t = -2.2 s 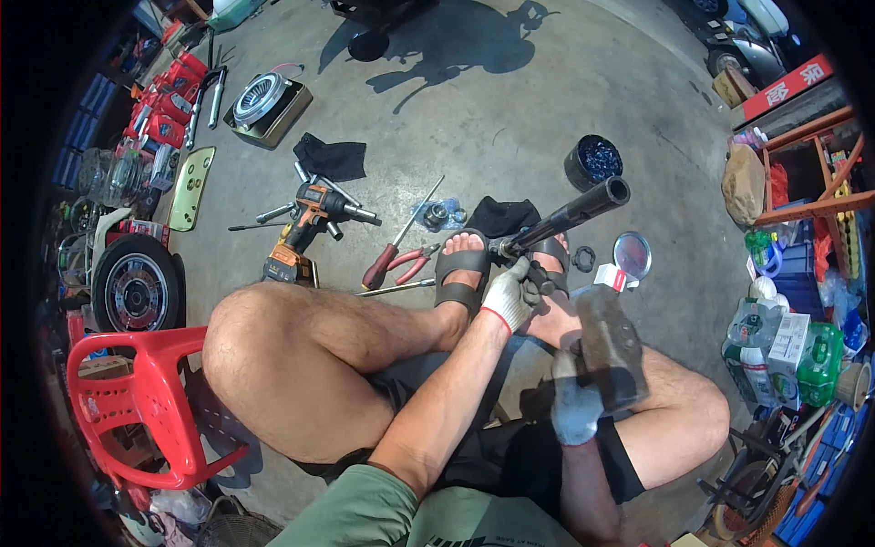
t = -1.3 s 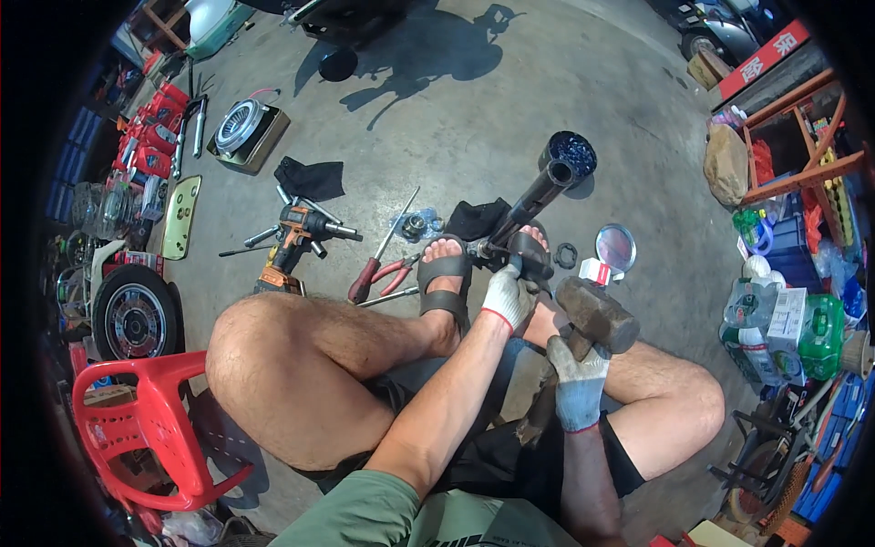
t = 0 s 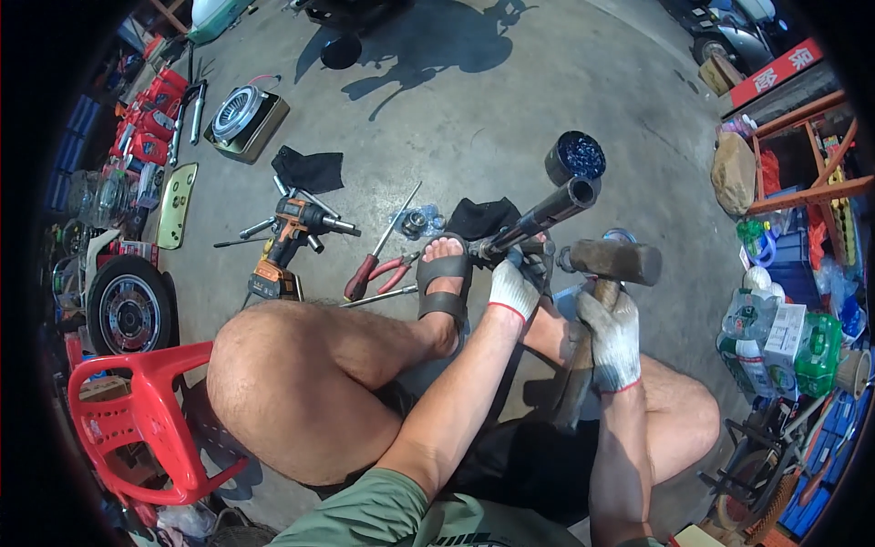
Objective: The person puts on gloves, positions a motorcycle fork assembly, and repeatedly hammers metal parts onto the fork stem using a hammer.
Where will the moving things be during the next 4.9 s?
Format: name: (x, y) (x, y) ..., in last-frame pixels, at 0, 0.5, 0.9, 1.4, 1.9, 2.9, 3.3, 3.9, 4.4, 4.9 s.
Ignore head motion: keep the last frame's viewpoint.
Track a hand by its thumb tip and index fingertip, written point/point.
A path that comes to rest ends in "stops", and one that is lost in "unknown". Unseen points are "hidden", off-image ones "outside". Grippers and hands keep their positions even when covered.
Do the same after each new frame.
sledge hammer with wooden handle: (600, 301) (583, 285) (582, 288) (580, 289) (605, 325) (558, 333) (561, 335) (541, 344) (509, 283) (489, 271)
steel chisel: (530, 264) (526, 260) (532, 262) (531, 264) (516, 293) (516, 294) (465, 242) (467, 235) (479, 237) hidden
left hand: (519, 242)/(531, 234) (515, 242)/(529, 230) (519, 246)/(529, 235) (519, 247)/(533, 234) (518, 287)/(516, 298) (516, 313)/(525, 295) (474, 250)/(476, 236) (474, 245)/(474, 228) (470, 246)/(475, 224) (488, 239)/(491, 221)
right hand: (586, 294)/(587, 303) (570, 289)/(572, 294) (568, 288)/(569, 292) (566, 286)/(567, 293) (587, 317)/(589, 317) (544, 321)/(537, 324) (546, 321)/(548, 323) (525, 346)/(525, 337) (473, 285)/(490, 271) (485, 279)/(499, 263)

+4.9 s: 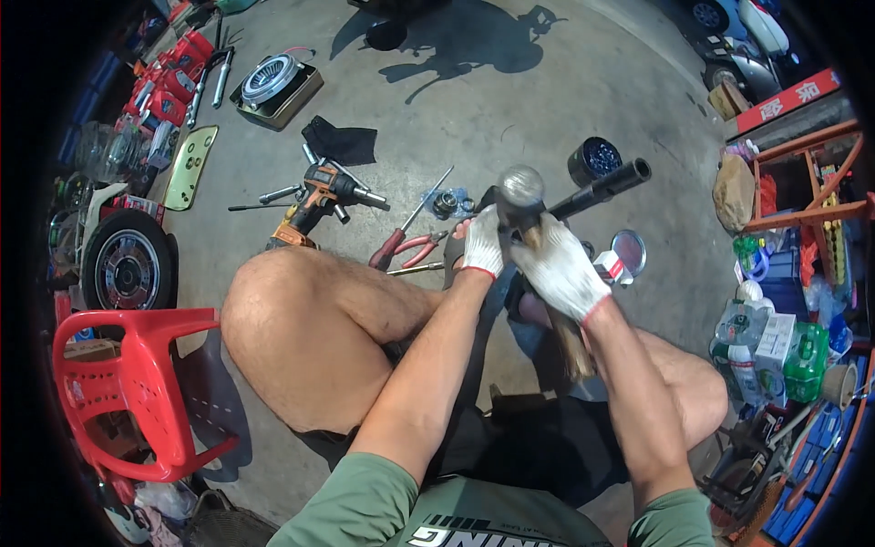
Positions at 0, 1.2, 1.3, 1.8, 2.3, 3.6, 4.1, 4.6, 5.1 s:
sledge hammer with wooden handle: (533, 243) (569, 283) (573, 269) (513, 241) (576, 340) (576, 329) (588, 315) (660, 212) (620, 242)
steel chisel: hidden (501, 220) (510, 221) (500, 214) (489, 207) (545, 203) (544, 206) (553, 205) (554, 202)
left hand: (517, 223)/(521, 207) (507, 227)/(508, 212) (509, 230)/(511, 213) (507, 228)/(502, 216) (507, 216)/(495, 207) (547, 220)/(547, 209) (541, 224)/(545, 213) (543, 223)/(555, 211) (549, 223)/(557, 214)
right hand: (531, 249)/(541, 238) (554, 291)/(558, 292) (553, 283)/(560, 276) (514, 258)/(524, 244) (560, 338)/(562, 334) (561, 326)/(560, 324) (575, 311)/(573, 305) (631, 225)/(635, 209) (606, 243)/(606, 249)

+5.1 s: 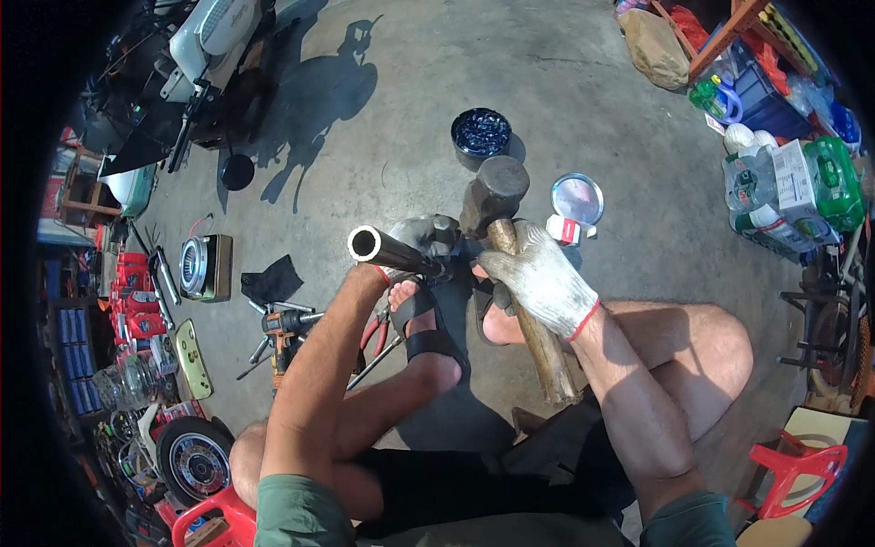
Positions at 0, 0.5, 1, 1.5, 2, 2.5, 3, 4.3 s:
sledge hammer with wooden handle: (506, 246) (535, 320) (529, 336) (526, 322) (547, 321) (546, 326) (535, 334) (539, 341)
steel chisel: (440, 232) (353, 238) (489, 328) (482, 303) (494, 288) (489, 283) (480, 285) (488, 278)
left hand: (448, 257)/(453, 239) (393, 239)/(387, 232) (492, 341)/(500, 317) (478, 302)/(491, 297) (469, 284)/(480, 278) (463, 277)/(469, 272) stops
right hand: (488, 262)/(497, 264) (518, 328)/(522, 324) (507, 333)/(508, 324) (500, 330)/(504, 319) (528, 328)/(537, 316) (527, 335)/(534, 327) (521, 340)/(522, 333) (517, 348)/(521, 331)

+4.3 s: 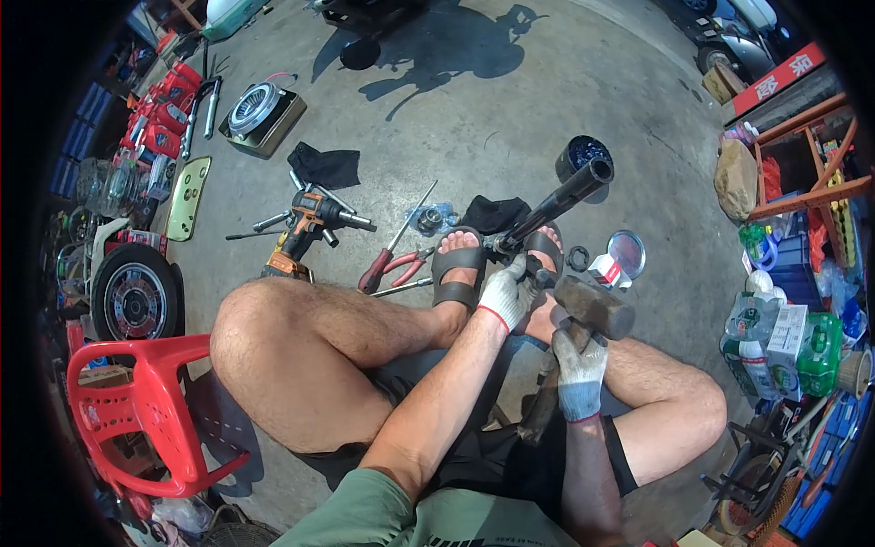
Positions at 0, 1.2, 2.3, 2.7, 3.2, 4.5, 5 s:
sledge hammer with wooden handle: (574, 339) (695, 333) hidden hidden hidden hidden hidden
black motorcycle fork stem: (547, 211) (547, 211) (547, 211) (547, 211) (546, 222) (484, 216) (495, 216)
steel chisel: (535, 272) (503, 292) (548, 291) (580, 297) hidden hidden hidden
left hand: (516, 258)/(524, 257) (511, 288)/(518, 287) (554, 302)/(542, 288) (587, 309)/(579, 294) (525, 204)/(510, 207) (474, 183)/(478, 192) (481, 186)/(484, 192)
right hand: (554, 336)/(562, 324) (699, 339)/(681, 328) (640, 384)/(636, 377) (571, 341)/(562, 321) (566, 393)/(561, 378) (518, 426)/(517, 423) (515, 418)/(516, 417)

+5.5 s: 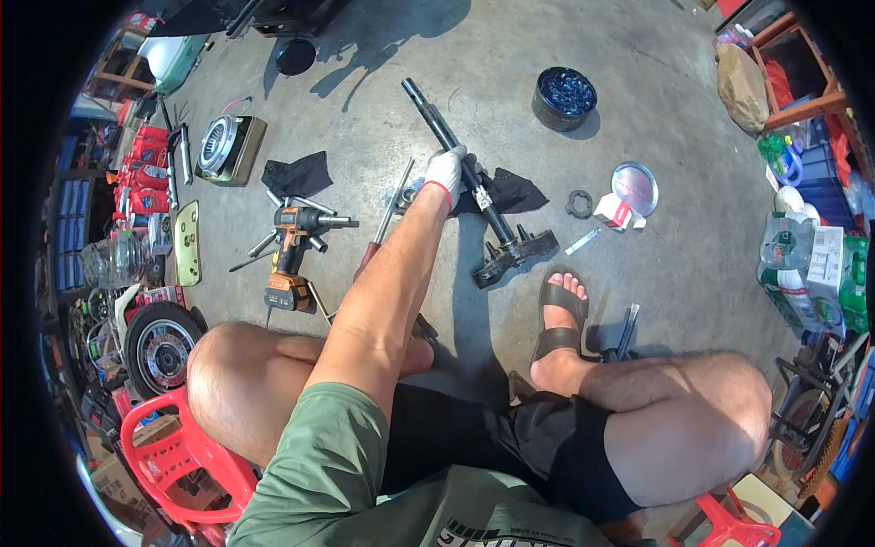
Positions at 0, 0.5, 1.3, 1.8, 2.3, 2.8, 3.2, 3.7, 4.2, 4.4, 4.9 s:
black motorcycle fork stem: (470, 178) (503, 163) (536, 253) (515, 265) (529, 268) (543, 250) (530, 247) stops
steel chisel: hidden hidden hidden (740, 296) (780, 271) (575, 214) (539, 199) (525, 208) (528, 210) (535, 212) (535, 207)
left hand: (462, 146)/(467, 152) (527, 139)/(522, 154) (518, 209)/(516, 207) (528, 206)/(519, 207) (531, 223)/(523, 219) (521, 217)/(530, 200) (522, 226)/(530, 218) (521, 221)/(528, 221) (525, 228)/(534, 221) (533, 232)/(539, 228) (534, 226)/(535, 223)
right hand: (546, 379)/(549, 376) (560, 406)/(558, 403) (603, 367)/(591, 362) (736, 326)/(727, 308) (801, 291)/(808, 254) (569, 213)/(575, 199) (546, 205)/(555, 194) (733, 300)/(730, 293) (618, 385)/(609, 382) (654, 383)/(642, 379) (833, 397)/(833, 361)

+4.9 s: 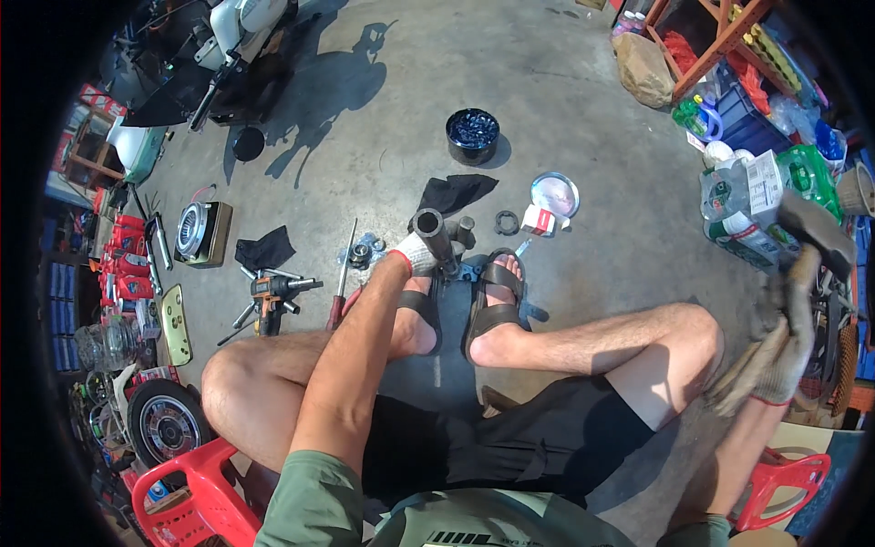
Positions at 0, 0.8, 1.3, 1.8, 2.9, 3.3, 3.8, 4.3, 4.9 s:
sledge hammer with wooden handle: (800, 273) (519, 172) (539, 232) (524, 231) (520, 250) (538, 302) (527, 350) (441, 284) (434, 274)
steel chisel: (463, 232) (465, 232) (466, 232) (458, 236) (425, 243) (430, 246) (448, 247) stops
left hand: (466, 249)/(467, 246) (461, 250)/(463, 245) (465, 251)/(467, 245) (459, 256)/(465, 247) (430, 253)/(431, 237) (436, 254)/(432, 245) (444, 257)/(440, 244) (449, 260)/(446, 245) (453, 257)/(444, 245)
right hand: (798, 287)/(787, 259) (497, 217)/(502, 204) (516, 253)/(519, 243) (505, 252)/(509, 246) (509, 271)/(509, 264) (531, 333)/(531, 321) (519, 392)/(521, 364) (433, 328)/(452, 312) (426, 301)/(435, 288)

